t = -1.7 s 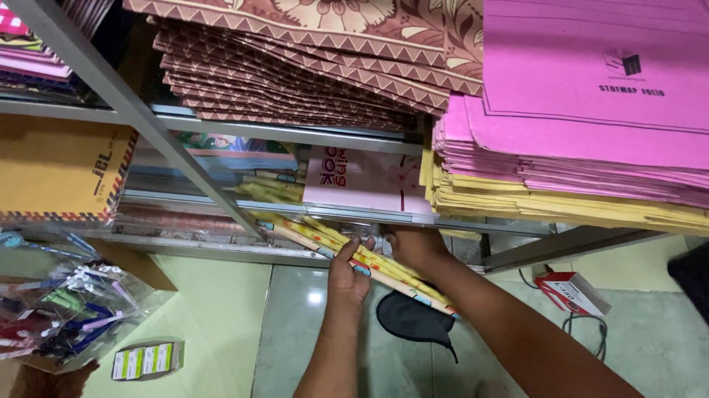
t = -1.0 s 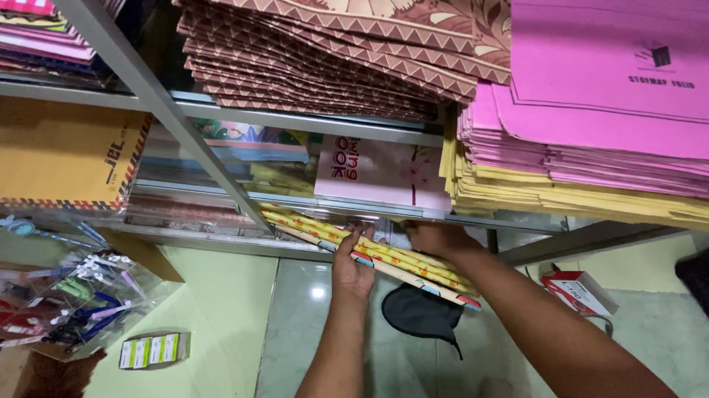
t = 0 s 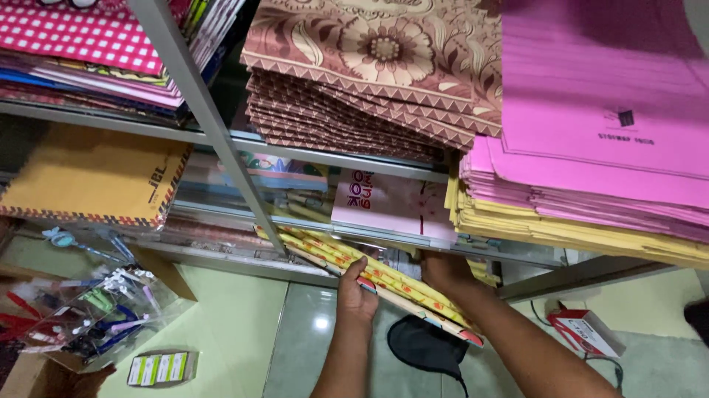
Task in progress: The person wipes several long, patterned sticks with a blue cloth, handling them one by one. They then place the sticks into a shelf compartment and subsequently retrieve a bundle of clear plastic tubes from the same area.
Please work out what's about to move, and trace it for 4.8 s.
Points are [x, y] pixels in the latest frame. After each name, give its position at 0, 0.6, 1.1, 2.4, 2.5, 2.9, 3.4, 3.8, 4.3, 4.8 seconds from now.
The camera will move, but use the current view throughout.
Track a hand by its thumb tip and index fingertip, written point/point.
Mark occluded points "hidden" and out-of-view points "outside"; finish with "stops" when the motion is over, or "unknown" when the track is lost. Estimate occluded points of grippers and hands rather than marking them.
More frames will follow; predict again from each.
bundle of yellow patterned paper rolls: [371, 282] [374, 280] [374, 275] [378, 276] [377, 276] [380, 277] [378, 269] [381, 270] [384, 285] [388, 293]
left hand: [365, 260]/[360, 246] [365, 258]/[361, 246] [364, 254]/[361, 241] [364, 252]/[367, 247] [363, 251]/[365, 245] [360, 253]/[362, 246] [361, 244]/[363, 235] [368, 244]/[362, 233] [371, 257]/[373, 252] [375, 269]/[368, 255]
right hand: [424, 258]/[421, 247] [416, 269]/[416, 254] [401, 266]/[395, 256] [420, 256]/[422, 243] [417, 259]/[422, 243] [419, 257]/[423, 245] [404, 260]/[410, 259] [402, 277]/[394, 262] [418, 262]/[421, 242] [418, 267]/[422, 256]

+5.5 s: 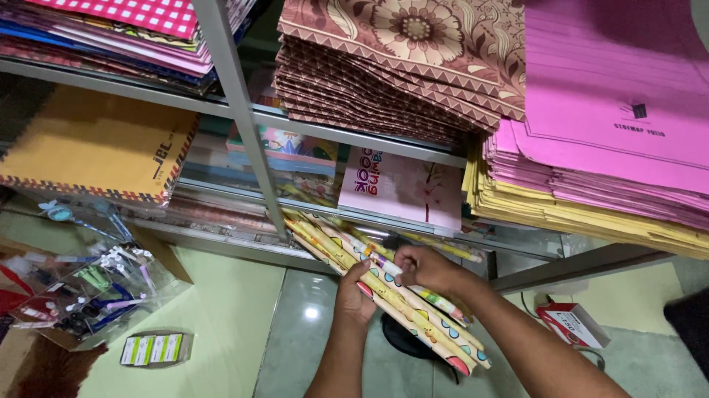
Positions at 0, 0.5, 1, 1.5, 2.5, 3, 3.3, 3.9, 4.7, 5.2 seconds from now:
bundle of yellow patterned paper rolls: [383, 292] [378, 290] [380, 288] [385, 295] [363, 274] [381, 283] [380, 283] [374, 278] [384, 282] [389, 287]
white roll with colorful print: [401, 276] [401, 279] [392, 272] [400, 281] hidden hidden hidden [408, 288] [415, 285] [418, 297]
right hand: [396, 282]/[399, 273] [403, 268]/[398, 259] [408, 260]/[406, 246] [415, 233]/[418, 221] [387, 296]/[379, 259] [416, 246]/[415, 230] [416, 228]/[419, 216] [423, 249]/[433, 234] [421, 257]/[423, 242] [430, 250]/[432, 237]

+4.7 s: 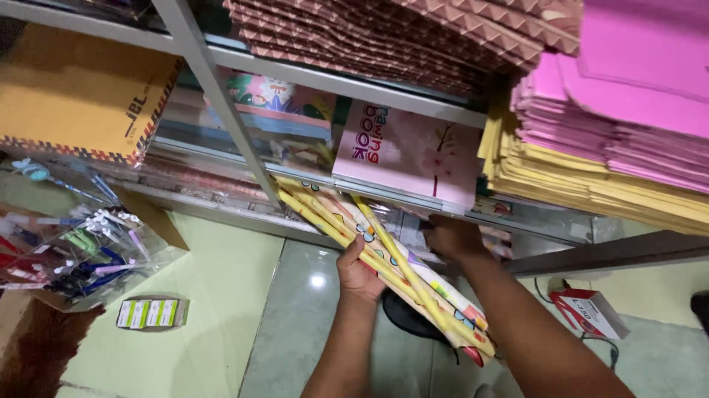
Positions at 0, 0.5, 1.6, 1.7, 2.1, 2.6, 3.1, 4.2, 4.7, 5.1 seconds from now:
bundle of yellow patterned paper rolls: [382, 261] [387, 266] [381, 260] [382, 262] [380, 260] [380, 261] [384, 262] [373, 241] [357, 216] [367, 206]
white roll with colorful print: [415, 265] [419, 278] [408, 257] [408, 259] [406, 251] [409, 256] [411, 258] hidden hidden hidden
left hand: [359, 238]/[370, 218] [359, 242]/[369, 224] [355, 234]/[371, 223] [357, 233]/[371, 223] [352, 234]/[370, 220] [352, 234]/[371, 223] [353, 234]/[369, 223] [365, 226]/[367, 208] [357, 210]/[373, 197] [387, 207]/[391, 199]
right hand: [425, 235]/[428, 219] [435, 228]/[438, 214] [422, 227]/[427, 197] [423, 226]/[432, 205] [426, 225]/[431, 199] [422, 225]/[433, 205] [438, 221]/[441, 200] [404, 235]/[416, 206] [399, 260]/[393, 203] [439, 233]/[439, 212]

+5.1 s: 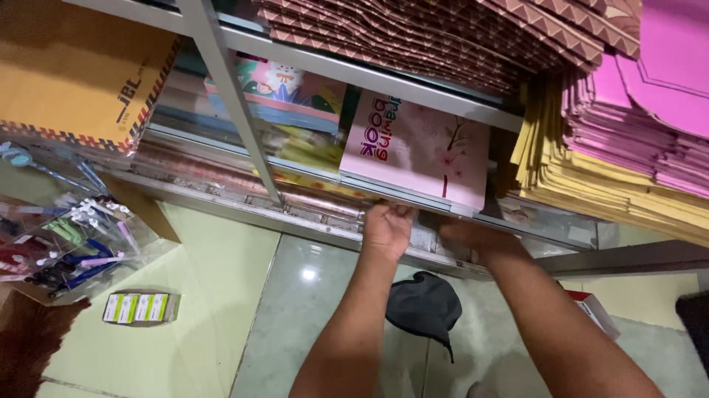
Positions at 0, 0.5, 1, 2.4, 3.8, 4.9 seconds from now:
bundle of yellow patterned paper rolls: [371, 197] [371, 200] [382, 203] [415, 207] stops
left hand: [391, 199]/[395, 191] [405, 210]/[413, 206] [375, 198]/[370, 219] [339, 241]/[320, 223] [269, 274]/[247, 245] [201, 282]/[178, 259]
right hand: [443, 226]/[444, 206] [451, 229]/[467, 220] [450, 238]/[457, 223] [469, 248]/[486, 208] [467, 267]/[444, 243] [343, 247]/[331, 219]

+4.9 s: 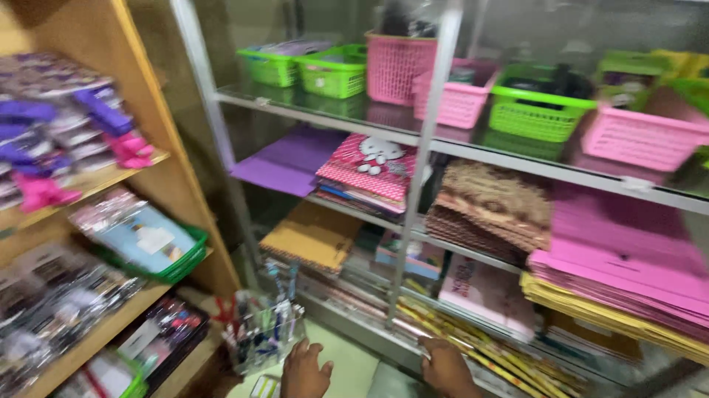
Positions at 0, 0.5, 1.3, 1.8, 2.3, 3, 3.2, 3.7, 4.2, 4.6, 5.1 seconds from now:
bundle of yellow patterned paper rolls: [487, 348] [487, 348] [487, 348] [487, 348] [487, 348] [487, 348] [487, 348] [487, 348] [483, 340] [482, 338] [480, 333]
clear organizer of pens: [264, 334] [264, 334] [264, 334] [264, 334] [266, 323] [246, 355] [243, 370] [217, 391] [232, 386] stops
left hand: [330, 365]/[319, 347] [320, 368]/[310, 354] [268, 359]/[257, 349] [261, 365]/[246, 361] [260, 365]/[248, 347] [247, 394]/outside outside outside outside outside outside
right hand: [424, 360]/[417, 339] [418, 350]/[416, 333] [419, 346]/[423, 331] [419, 345]/[423, 330] [418, 345]/[421, 331] [418, 342]/[421, 328] [418, 342]/[422, 329] [431, 350]/[437, 337] [437, 349]/[447, 345] [433, 347]/[442, 338] [425, 340]/[437, 327]

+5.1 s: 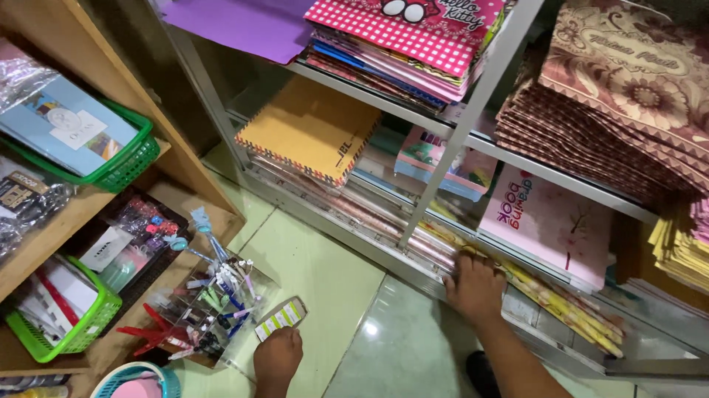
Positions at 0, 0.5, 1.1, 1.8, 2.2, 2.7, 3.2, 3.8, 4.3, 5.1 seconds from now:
bundle of yellow patterned paper rolls: [521, 282] [532, 287] [515, 286] [500, 280] [509, 285] [504, 280] [497, 279] [511, 288] [528, 289] [525, 290]
left hand: [296, 331]/[291, 338] [323, 320]/[316, 328] [398, 316]/[394, 319] [422, 274]/[413, 264] [413, 258]/[383, 227] [396, 252]/[375, 234] [389, 247]/[370, 236] [387, 242]/[377, 232] [382, 242]/[377, 231] [375, 252]/[372, 244]
right hand: [447, 280]/[463, 264] [451, 278]/[453, 249] [509, 334]/[524, 324] [548, 306]/[562, 311] [509, 306]/[523, 286] [536, 301]/[547, 294] [537, 311]/[535, 292] [507, 302]/[512, 300] [482, 303]/[499, 296] [463, 293]/[479, 269]

